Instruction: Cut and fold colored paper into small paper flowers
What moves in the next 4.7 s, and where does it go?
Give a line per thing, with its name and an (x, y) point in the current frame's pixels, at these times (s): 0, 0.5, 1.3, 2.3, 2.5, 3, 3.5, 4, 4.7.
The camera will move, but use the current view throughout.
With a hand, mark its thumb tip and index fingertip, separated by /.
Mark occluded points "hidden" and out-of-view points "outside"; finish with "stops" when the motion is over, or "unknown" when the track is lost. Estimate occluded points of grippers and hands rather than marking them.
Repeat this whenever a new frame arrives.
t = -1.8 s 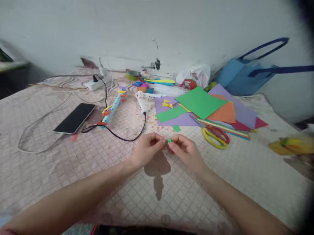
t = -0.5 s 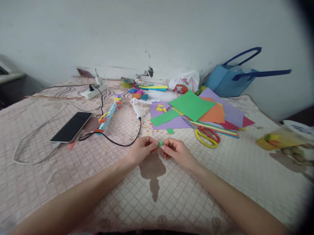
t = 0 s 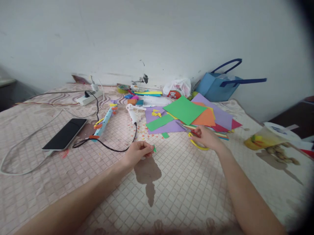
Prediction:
small folded green paper piece: (155, 149) (152, 147) (157, 148) (142, 130) stops
scissors with yellow and red handles: (192, 134) (194, 133) (169, 140) (160, 157) stops
left hand: (156, 147)/(152, 151) (154, 145)/(151, 148) (158, 147)/(154, 151) (142, 131)/(139, 135) stops
right hand: (189, 137)/(194, 134) (197, 138)/(204, 138) (157, 150)/(161, 149) (155, 164)/(155, 165) (156, 165)/(154, 165) (156, 161)/(153, 163) stops

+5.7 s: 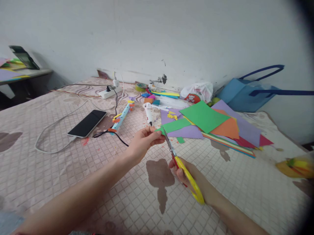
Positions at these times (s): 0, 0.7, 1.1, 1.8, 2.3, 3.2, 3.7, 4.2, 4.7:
small folded green paper piece: (163, 131) (162, 131) (162, 131) (171, 152) (174, 160) (175, 159) (175, 153) stops
scissors with yellow and red handles: (179, 163) (179, 162) (179, 162) (202, 145) (205, 146) stops
left hand: (162, 132)/(159, 135) (162, 132)/(159, 135) (162, 132)/(158, 135) (173, 154)/(169, 155) (175, 163)/(171, 163) (172, 158)/(173, 156) (174, 157)/(174, 155) (177, 155)/(172, 155) (175, 156)/(170, 148)
right hand: (174, 165)/(171, 170) (174, 166)/(174, 174) (170, 169)/(175, 175) (201, 145)/(204, 142) (178, 159)/(175, 161) (179, 157)/(177, 155) (179, 157)/(177, 155) (178, 156)/(180, 157) (177, 156)/(177, 158)

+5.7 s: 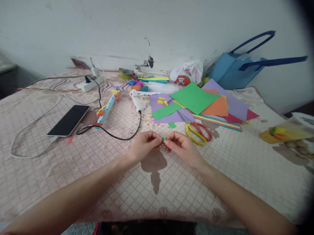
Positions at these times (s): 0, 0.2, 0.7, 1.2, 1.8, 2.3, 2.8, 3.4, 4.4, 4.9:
small folded green paper piece: (164, 138) (164, 139) (164, 139) (164, 140) (164, 142) (163, 141) (164, 145) (163, 143) (166, 147) (164, 142)
left hand: (164, 139)/(162, 143) (165, 140)/(161, 143) (164, 140)/(160, 143) (164, 140)/(161, 143) (164, 140)/(161, 144) (163, 139)/(159, 143) (163, 142)/(160, 146) (165, 144)/(161, 147) (165, 145)/(161, 148) (167, 144)/(162, 147)

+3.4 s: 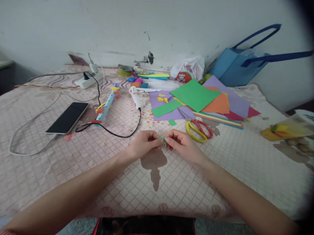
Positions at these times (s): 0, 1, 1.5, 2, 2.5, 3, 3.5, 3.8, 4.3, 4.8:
small folded green paper piece: (163, 140) (166, 144) (164, 140) (163, 138) (162, 139) (161, 138) (160, 135) (158, 132) (153, 123) (152, 119)
scissors with yellow and red handles: (193, 125) (193, 125) (193, 125) (193, 125) (193, 125) (193, 125) (192, 124) (196, 122) (174, 139) (173, 142)
left hand: (165, 142)/(160, 145) (165, 143)/(161, 146) (167, 141)/(162, 145) (167, 143)/(161, 146) (164, 138)/(160, 143) (164, 138)/(159, 143) (162, 136)/(157, 139) (161, 132)/(156, 136) (154, 123)/(153, 127) (151, 120)/(150, 124)
right hand: (166, 139)/(168, 142) (167, 137)/(168, 144) (166, 138)/(168, 143) (165, 139)/(168, 144) (165, 138)/(166, 144) (164, 136)/(166, 142) (191, 128)/(199, 125) (195, 124)/(200, 126) (169, 148)/(173, 143) (168, 149)/(169, 150)

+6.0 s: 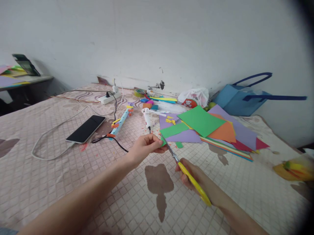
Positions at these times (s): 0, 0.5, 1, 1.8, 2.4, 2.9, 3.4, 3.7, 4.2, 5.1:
small folded green paper piece: (163, 141) (164, 141) (163, 141) (172, 159) (176, 160) (173, 161) (171, 160) (173, 161) (175, 166) (175, 159)
scissors with yellow and red handles: (183, 167) (183, 167) (183, 167) (191, 154) (193, 151) (192, 148) (206, 148) (207, 149) stops
left hand: (165, 141)/(161, 145) (165, 141)/(161, 146) (165, 141)/(161, 146) (175, 159)/(170, 163) (175, 163)/(171, 166) (175, 162)/(170, 165) (175, 161)/(169, 165) (176, 163)/(170, 166) (180, 170)/(174, 165) (169, 154)/(169, 159)
right hand: (176, 173)/(181, 175) (178, 167)/(182, 174) (178, 168)/(184, 174) (177, 163)/(181, 160) (179, 159)/(183, 158) (185, 154)/(189, 154) (205, 148)/(208, 146) (177, 162)/(174, 164) (175, 160)/(179, 168) (179, 155)/(181, 163)

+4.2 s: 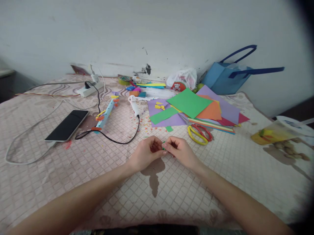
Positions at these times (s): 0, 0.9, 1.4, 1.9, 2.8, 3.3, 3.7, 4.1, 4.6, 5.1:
small folded green paper piece: (163, 149) (164, 142) (163, 146) stops
left hand: (168, 152)/(163, 148) (157, 138)/(158, 144) (159, 149)/(164, 148) (164, 147)/(162, 147) (165, 149)/(160, 142) (163, 145)/(160, 142) (162, 141)/(159, 146) (162, 141)/(158, 145) (162, 142)/(159, 146) (163, 147)/(161, 145)
right hand: (163, 144)/(168, 150) (167, 138)/(170, 145) (167, 140)/(169, 147) (166, 143)/(168, 149) (165, 143)/(167, 150) (165, 144)/(168, 148) (165, 143)/(168, 147) (164, 145)/(166, 150) (164, 147)/(166, 150) (165, 144)/(168, 148)

